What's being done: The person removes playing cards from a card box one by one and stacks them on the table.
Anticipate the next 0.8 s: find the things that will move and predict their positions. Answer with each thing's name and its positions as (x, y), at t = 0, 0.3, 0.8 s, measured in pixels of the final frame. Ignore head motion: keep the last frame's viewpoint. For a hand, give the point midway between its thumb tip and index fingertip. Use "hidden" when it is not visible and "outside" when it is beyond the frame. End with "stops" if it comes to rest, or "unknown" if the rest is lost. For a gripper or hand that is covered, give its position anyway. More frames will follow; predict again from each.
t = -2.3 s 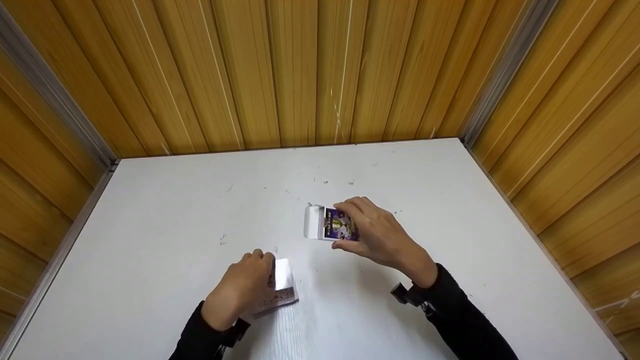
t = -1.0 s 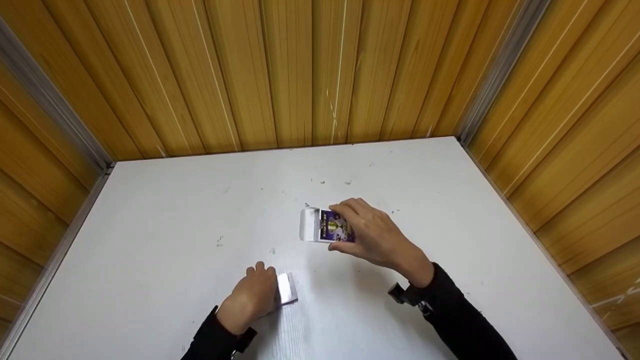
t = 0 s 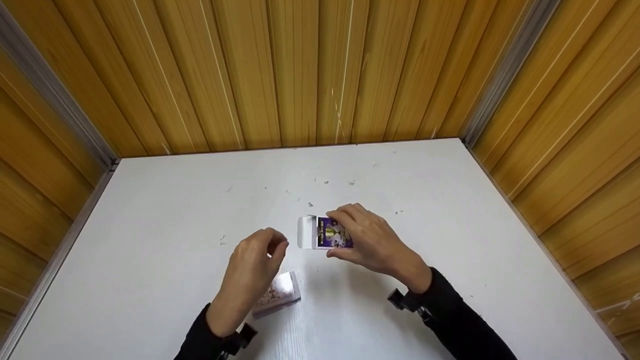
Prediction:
purple card box: (331, 233) (321, 242) (318, 247)
right hand: (332, 238) (323, 247) (318, 251)

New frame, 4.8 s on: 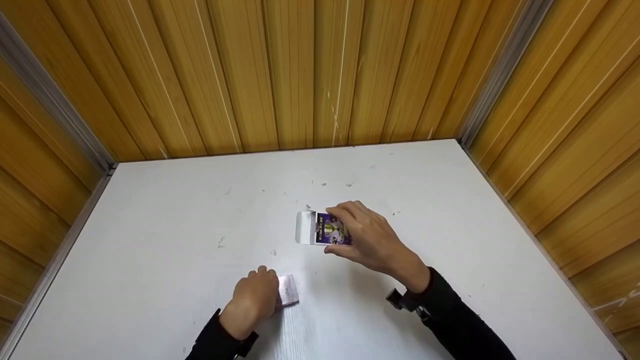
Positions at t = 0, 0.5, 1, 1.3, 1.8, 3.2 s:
purple card box: (329, 228) (330, 227) (329, 228) (328, 231) (318, 244) (320, 241)
left hand: (275, 294) (274, 292) (275, 292) (283, 258) (297, 246) (286, 240)
right hand: (331, 234) (331, 234) (331, 235) (329, 237) (319, 249) (320, 247)

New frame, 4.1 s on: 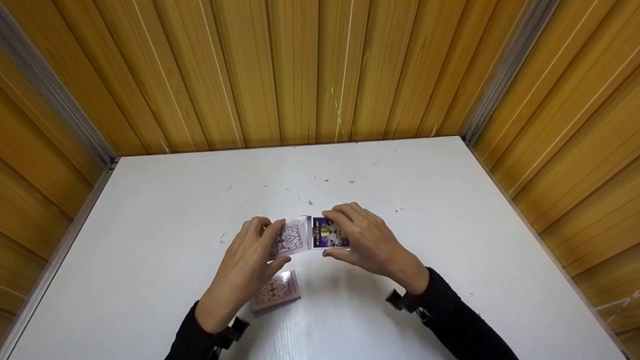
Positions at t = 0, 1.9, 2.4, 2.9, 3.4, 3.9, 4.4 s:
purple card box: hidden (336, 222) (336, 222) (336, 222) (333, 225) (321, 241) (319, 245)

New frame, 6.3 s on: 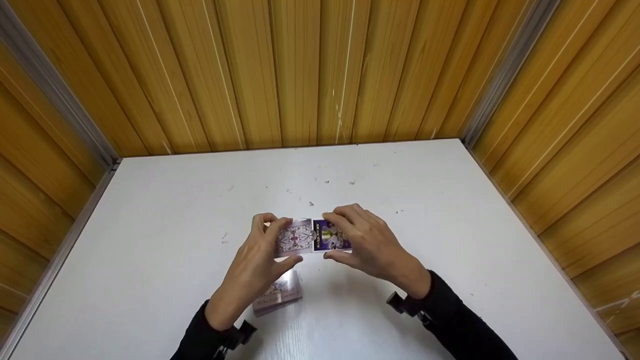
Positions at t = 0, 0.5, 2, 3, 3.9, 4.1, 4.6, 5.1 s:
purple card box: (329, 235) (330, 233) (343, 217) (342, 218) stops
red-patterned playing card: (294, 236) (293, 236) (278, 276) (282, 284) (292, 284) (293, 285) (293, 284) (287, 287)
left hand: (300, 243) (297, 241) (277, 281) (276, 288) (291, 294) (289, 290) (288, 289) (292, 278)
right hand: (329, 240) (330, 238) (344, 223) (343, 224) stops

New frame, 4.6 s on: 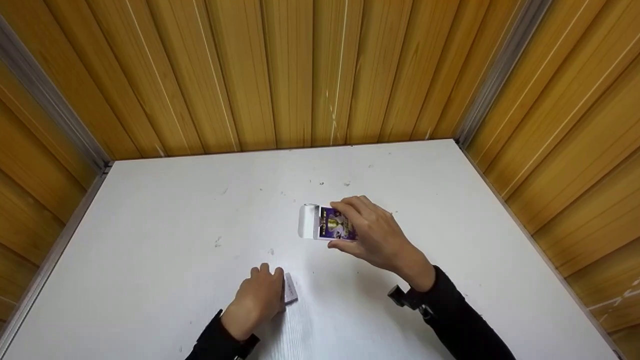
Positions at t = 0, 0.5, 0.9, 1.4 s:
purple card box: (334, 223) (334, 224) (324, 235) (315, 247)
left hand: (283, 293) (286, 282) (294, 250) (296, 247)
right hand: (335, 229) (335, 229) (326, 240) (315, 251)

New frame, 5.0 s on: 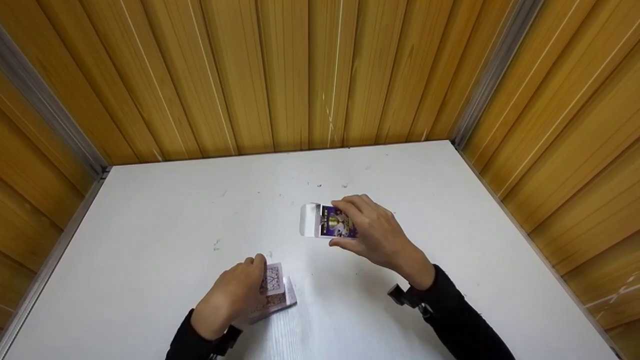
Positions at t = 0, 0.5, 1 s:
red-patterned playing card: (269, 280) (277, 288) (280, 291)

